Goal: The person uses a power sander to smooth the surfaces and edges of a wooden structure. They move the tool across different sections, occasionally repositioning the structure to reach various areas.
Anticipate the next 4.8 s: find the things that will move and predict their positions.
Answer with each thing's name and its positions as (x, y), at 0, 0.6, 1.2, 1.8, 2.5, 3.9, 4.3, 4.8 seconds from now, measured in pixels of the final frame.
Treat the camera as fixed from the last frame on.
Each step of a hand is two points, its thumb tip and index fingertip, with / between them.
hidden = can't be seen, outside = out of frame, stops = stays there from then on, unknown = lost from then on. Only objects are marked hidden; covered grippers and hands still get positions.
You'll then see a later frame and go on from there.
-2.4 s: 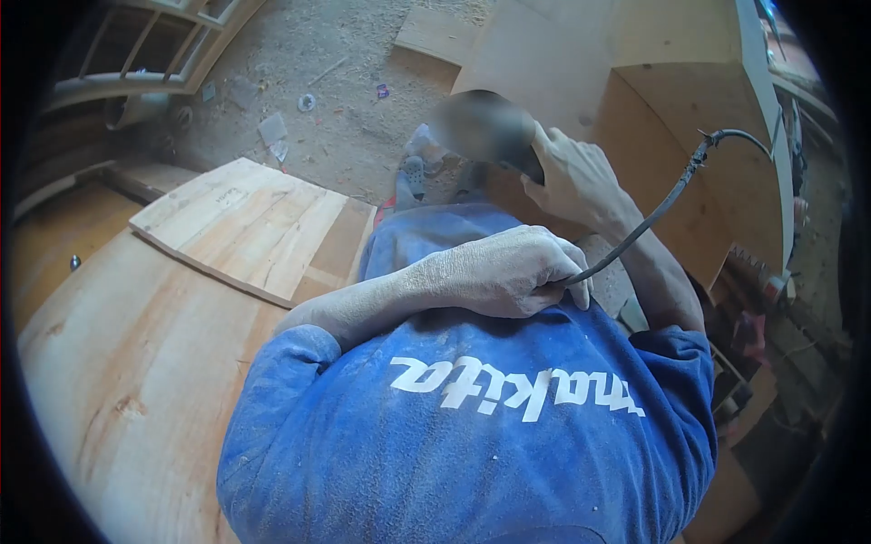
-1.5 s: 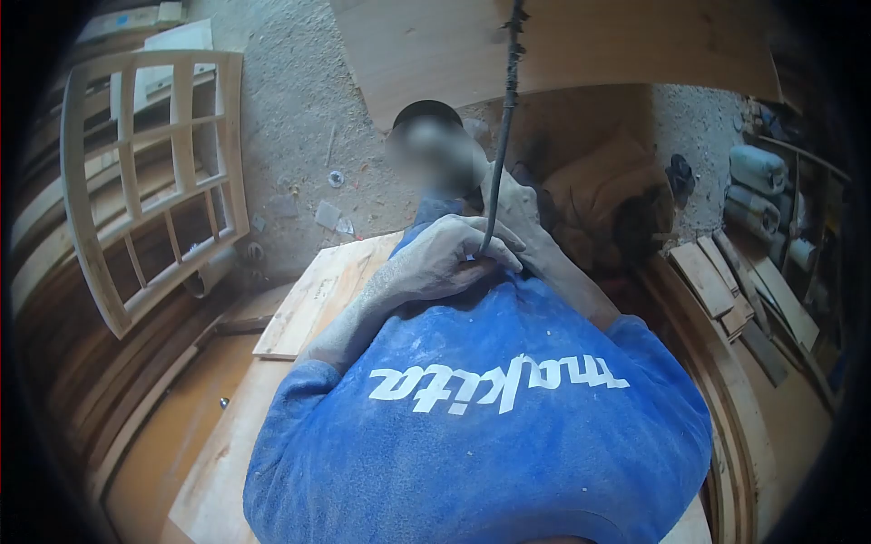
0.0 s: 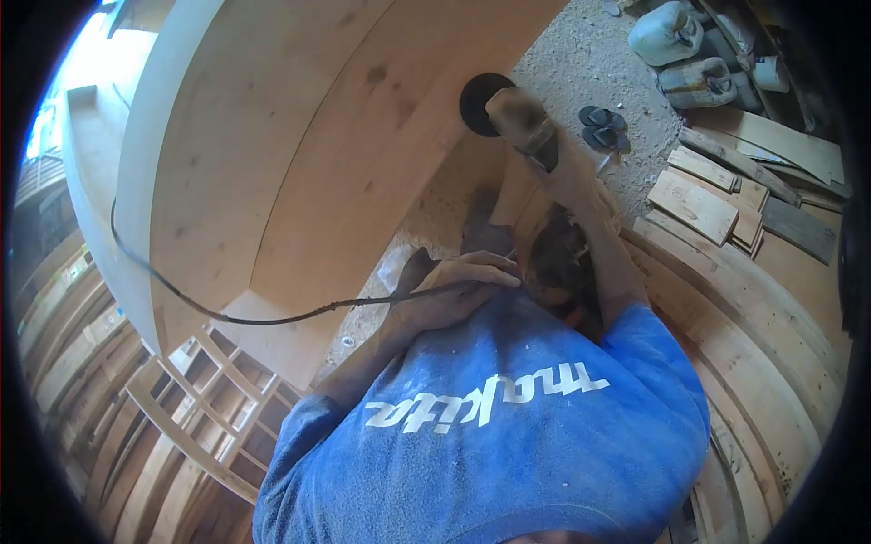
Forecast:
angle grinder with black sanding disc: (521, 122) (595, 37) (633, 126) (565, 230) (483, 238) (357, 314) (342, 336) (325, 360)
black power cord: (306, 316) (346, 235) (322, 306) (258, 360) (252, 345) (343, 326) (337, 351) (332, 363)
left hand: (499, 293)/(516, 284) (559, 205)/(583, 193) (485, 253)/(499, 244) (363, 367)/(376, 358) (342, 362)/(349, 350) (406, 330)/(371, 340) (384, 338)/(354, 357) (346, 357)/(334, 364)
right hand: (531, 159)/(547, 123) (597, 64)/(611, 51) (633, 127)/(632, 129) (542, 257)/(552, 242) (458, 262)/(471, 246) (367, 311)/(365, 295) (361, 331)/(351, 326) (347, 349)/(330, 357)

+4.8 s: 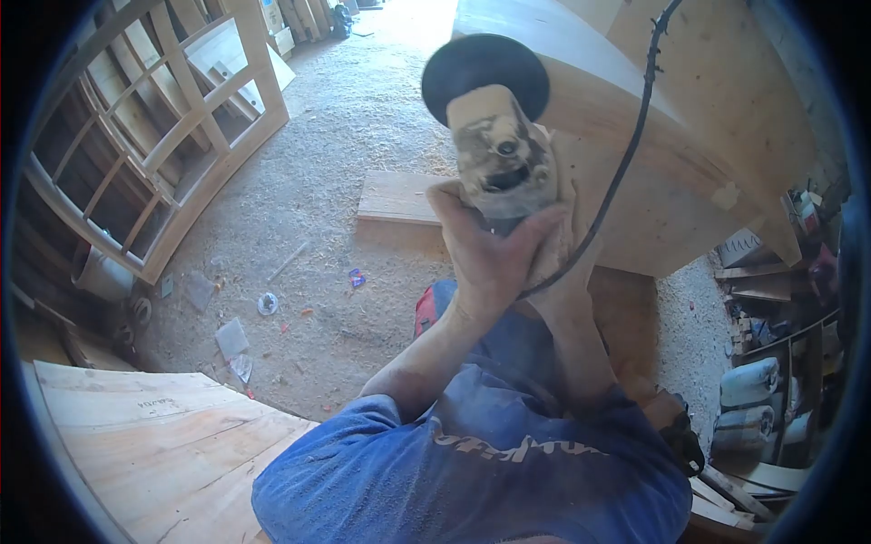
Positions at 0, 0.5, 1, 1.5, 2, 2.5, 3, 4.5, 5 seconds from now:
angle grinder with black sanding disc: (499, 152) (543, 172) (503, 147) (610, 174) (505, 146) (593, 181) (651, 206) (670, 197) (710, 223)
black power cord: (637, 136) (661, 132) (649, 136) (683, 134) (630, 143) (670, 151) (704, 175) (716, 186) (746, 169)
left hand: (547, 204)/(476, 182) (584, 238)/(511, 201) (549, 201)/(475, 169) (627, 241)/(562, 197) (558, 200)/(482, 162) (631, 239)/(562, 195) (675, 258)/(628, 218) (691, 251)/(653, 203) (719, 273)/(689, 226)
right hand: (499, 224)/(553, 153) (504, 252)/(557, 183) (498, 230)/(552, 153) (517, 246)/(566, 189) (504, 229)/(564, 153) (579, 246)/(591, 222) (615, 257)/(640, 241) (627, 261)/(663, 234) (656, 269)/(689, 247)

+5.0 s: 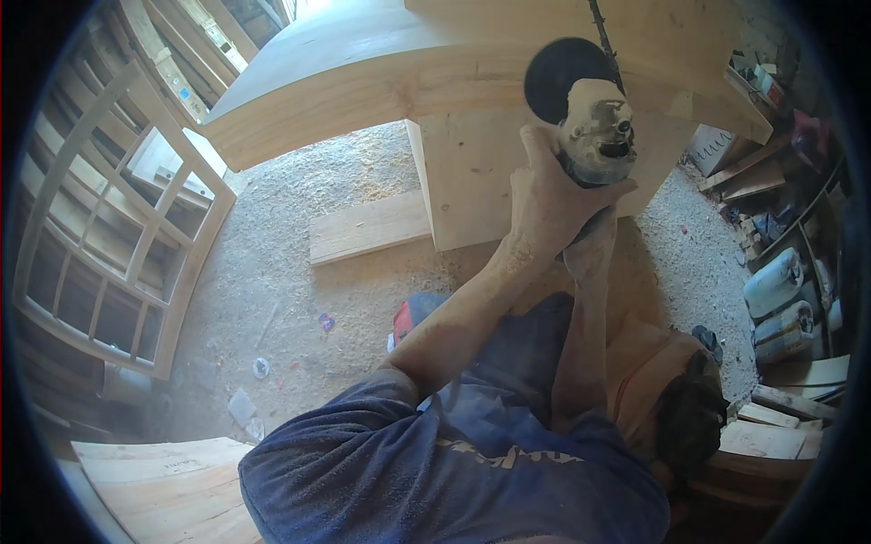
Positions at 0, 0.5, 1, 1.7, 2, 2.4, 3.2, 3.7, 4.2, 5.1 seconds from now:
angle grinder with black sanding disc: (593, 131) (349, 158) (477, 141) (612, 139) (532, 177) (573, 191) (620, 201) (602, 155) (455, 179) (611, 171)
black power cord: (606, 41) (441, 113) (537, 100) (617, 50) (568, 108) (598, 103) (245, 215) (311, 182) stops
left hand: (628, 186)/(556, 149) (418, 185)/(339, 168) (531, 180)/(467, 148) (642, 190)/(579, 157) (568, 254)/(534, 211) (551, 378)/(572, 345) (313, 279)/(307, 262) (571, 229)/(541, 176) (519, 228)/(473, 182) (647, 211)/(609, 170)
right hand: (549, 215)/(593, 172) (402, 233)/(425, 154) (482, 228)/(517, 174) (569, 211)/(602, 182) (535, 232)/(577, 189) (560, 257)/(603, 222) (573, 246)/(607, 223) (556, 199)/(586, 178) (478, 219)/(507, 165) (590, 215)/(619, 188)

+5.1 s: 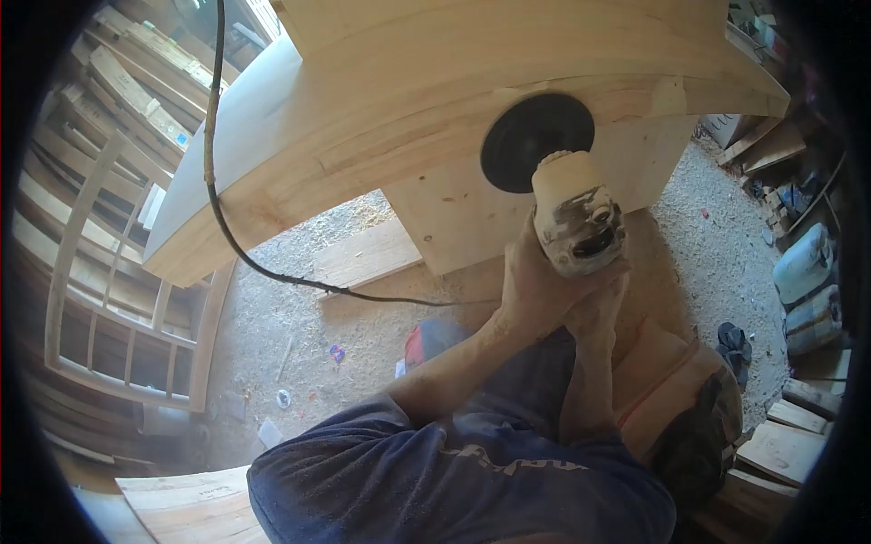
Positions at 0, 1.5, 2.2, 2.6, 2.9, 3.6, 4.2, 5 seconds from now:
angle grinder with black sanding disc: (573, 211) (649, 173) (599, 170) (660, 156) (696, 153) (596, 177) (696, 164) (670, 178)
left hand: (618, 268)/(569, 211) (679, 243)/(638, 192) (655, 233)/(617, 183) (701, 222)/(659, 180) (725, 224)/(679, 182) (651, 242)/(617, 185) (718, 224)/(684, 188) (702, 234)/(670, 191)
right hand: (548, 270)/(591, 224) (620, 254)/(636, 229) (598, 259)/(618, 190) (632, 246)/(642, 217) (661, 222)/(672, 202) (571, 268)/(600, 209) (657, 226)/(665, 206) (644, 245)/(648, 227)

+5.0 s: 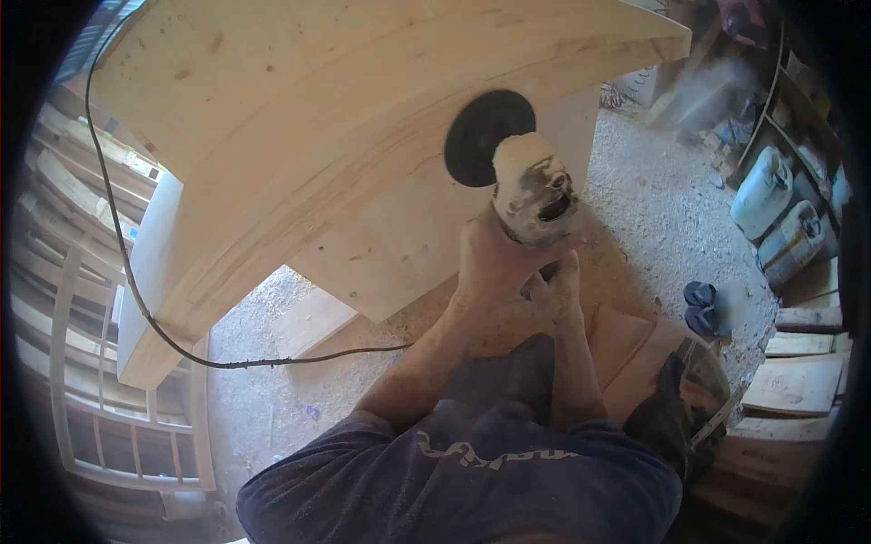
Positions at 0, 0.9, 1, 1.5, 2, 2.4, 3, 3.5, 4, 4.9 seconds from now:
angle grinder with black sanding disc: (529, 188) (434, 224) (429, 221) (560, 146) (588, 126) (467, 195) (605, 134) (460, 210) (609, 125) (571, 126)
left hand: (575, 240)/(531, 203) (513, 253)/(476, 202) (511, 259)/(480, 207) (617, 196)/(580, 158) (634, 178)/(597, 145) (553, 248)/(503, 178) (645, 180)/(609, 146) (554, 256)/(514, 202) (652, 176)/(623, 148) (625, 174)/(590, 129)
right hand: (519, 266)/(524, 245) (510, 277)/(501, 179) (504, 285)/(494, 187) (570, 228)/(574, 165) (578, 213)/(577, 188) (525, 258)/(529, 163) (589, 216)/(591, 192) (524, 265)/(528, 163) (606, 196)/(604, 163) (599, 199)/(610, 125)

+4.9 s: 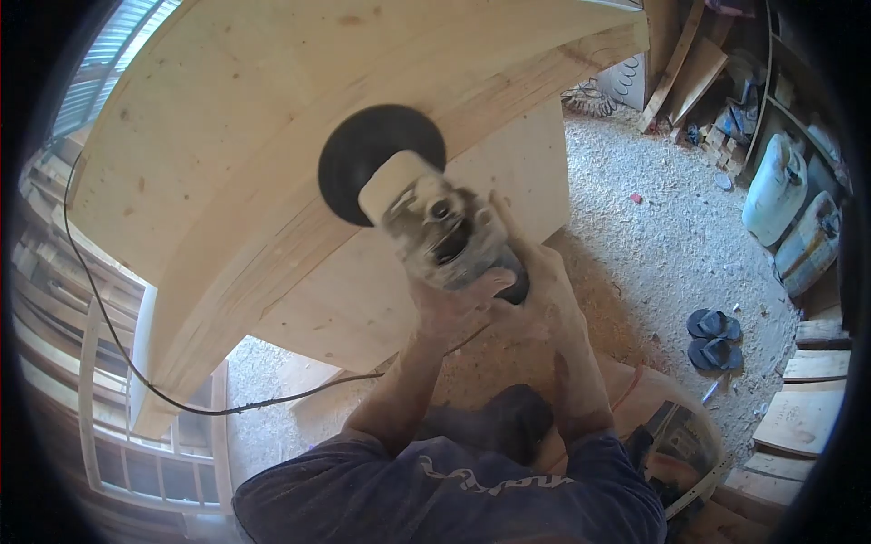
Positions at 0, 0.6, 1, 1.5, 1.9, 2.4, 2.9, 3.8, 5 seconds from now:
angle grinder with black sanding disc: (431, 220) (588, 125) (549, 145) (432, 240) (580, 153) (553, 166) (536, 151) (635, 248) (604, 280)
left hand: (500, 274)/(467, 211) (635, 182)/(601, 167) (602, 204)/(573, 184) (496, 285)/(460, 235) (622, 206)/(594, 182) (598, 224)/(567, 201) (594, 210)/(565, 171) (359, 325)/(321, 277) (160, 378)/(160, 305)
right hand: (481, 300)/(499, 197) (580, 211)/(583, 194) (548, 229)/(557, 208) (473, 324)/(481, 235) (578, 239)/(574, 208) (553, 250)/(559, 213) (542, 254)/(551, 197) (601, 280)/(622, 253) (677, 177)/(701, 168)

